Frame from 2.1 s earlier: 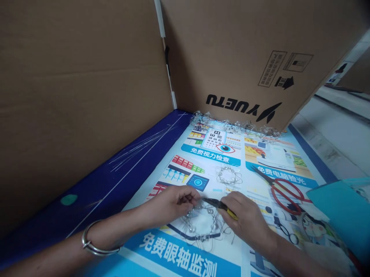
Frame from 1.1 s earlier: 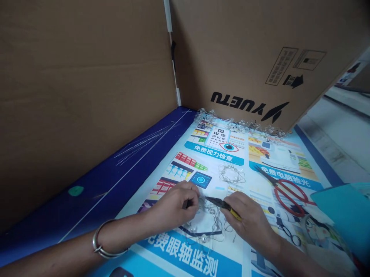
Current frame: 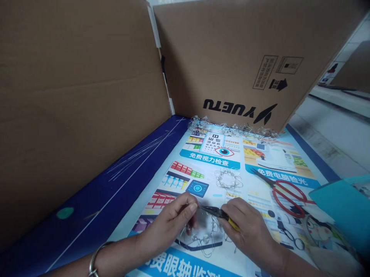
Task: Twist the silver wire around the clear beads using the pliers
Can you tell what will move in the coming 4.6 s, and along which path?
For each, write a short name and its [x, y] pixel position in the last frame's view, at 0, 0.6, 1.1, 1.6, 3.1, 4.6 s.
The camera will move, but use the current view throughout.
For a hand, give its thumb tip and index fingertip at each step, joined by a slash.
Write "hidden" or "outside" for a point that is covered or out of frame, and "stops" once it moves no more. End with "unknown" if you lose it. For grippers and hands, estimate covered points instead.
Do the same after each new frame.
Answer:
yellow-handled pliers: [221, 214] [219, 214] [216, 215] [216, 216] [216, 220] [219, 218]
silver wire ring with clear beads: [200, 228] [200, 232] [199, 234] [200, 234] [202, 235] [196, 237]
left hand: [197, 204]/[197, 213] [195, 203]/[195, 216] [196, 205]/[191, 219] [195, 205]/[190, 220] [197, 207]/[191, 218] [197, 222]/[200, 219]
right hand: [223, 218]/[221, 213] [222, 217]/[219, 214] [221, 219]/[218, 211] [227, 219]/[219, 210] [228, 224]/[219, 212] [221, 224]/[218, 218]

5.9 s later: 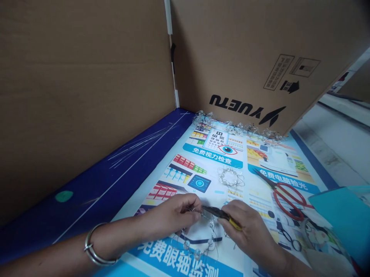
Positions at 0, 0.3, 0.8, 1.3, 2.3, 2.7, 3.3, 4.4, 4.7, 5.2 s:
yellow-handled pliers: [223, 215] [222, 214] [223, 213] [222, 218] [220, 220] [220, 221] [220, 222] [221, 223] [220, 223] [217, 227]
silver wire ring with clear beads: [197, 233] [197, 235] [197, 233] [197, 234] [192, 246] [192, 246] [192, 248] [191, 250] stops
left hand: [203, 216]/[199, 217] [202, 216]/[197, 218] [201, 213]/[198, 216] [202, 211]/[198, 216] [200, 220]/[197, 223] [202, 220]/[196, 225] [202, 218]/[197, 224] [203, 220]/[195, 226] [202, 220]/[194, 227] [202, 220]/[197, 226]
right hand: [223, 220]/[220, 215] [222, 221]/[220, 217] [223, 219]/[221, 212] [226, 221]/[222, 213] [225, 223]/[221, 216] [233, 224]/[222, 214] [229, 224]/[222, 215] [229, 224]/[222, 216] [233, 226]/[223, 215] [230, 234]/[218, 219]

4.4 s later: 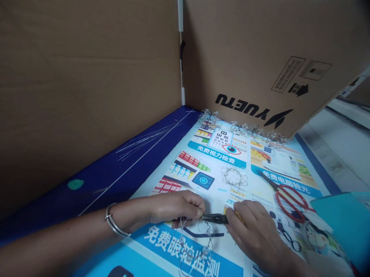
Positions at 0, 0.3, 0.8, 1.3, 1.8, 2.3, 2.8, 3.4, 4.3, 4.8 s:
yellow-handled pliers: [223, 219] [223, 220] [220, 223] [218, 224] [225, 214] [236, 210] [229, 215] [223, 221] [219, 227] [223, 221]
right hand: [231, 221]/[225, 213] [236, 223]/[226, 212] [233, 230]/[221, 215] [233, 232]/[221, 216] [227, 217]/[224, 211] [236, 215]/[231, 207] [231, 217]/[228, 213] [227, 222]/[223, 217] [226, 225]/[221, 219] [237, 224]/[228, 213]

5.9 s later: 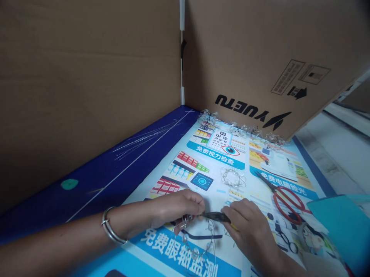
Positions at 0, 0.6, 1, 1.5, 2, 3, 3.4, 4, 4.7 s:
left hand: [206, 212]/[202, 220] [205, 219]/[204, 218] [207, 220]/[199, 222] [206, 212]/[202, 219] [207, 208]/[202, 222] stops
right hand: [225, 218]/[221, 213] [224, 226]/[223, 228] [224, 229]/[223, 232] [227, 224]/[223, 221] [226, 226]/[221, 219] [225, 228]/[219, 219] [227, 228]/[222, 217] [228, 227]/[222, 214] [226, 230]/[223, 221]

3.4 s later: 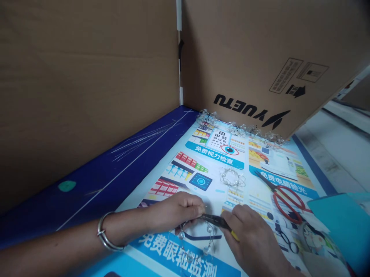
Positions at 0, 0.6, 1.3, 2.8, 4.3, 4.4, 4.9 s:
yellow-handled pliers: [221, 222] [220, 224] [220, 224] [219, 218] [215, 218] stops
silver wire ring with clear beads: [196, 239] [195, 239] [195, 236] [199, 228] [202, 232] stops
left hand: [207, 209]/[194, 223] [207, 209]/[195, 222] [206, 209]/[194, 221] [206, 206]/[208, 210] [199, 206]/[201, 213] stops

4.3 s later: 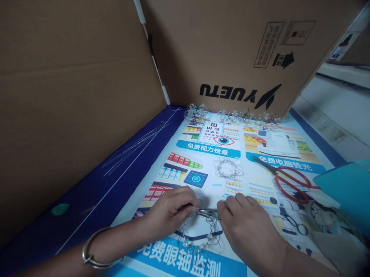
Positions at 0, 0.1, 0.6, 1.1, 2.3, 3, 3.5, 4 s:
right hand: [224, 218]/[220, 210] [225, 218]/[220, 210] [223, 216]/[221, 213] [222, 216]/[220, 210] [221, 217]/[224, 216] [221, 218]/[223, 217] [221, 217]/[222, 217] [228, 219]/[224, 220]

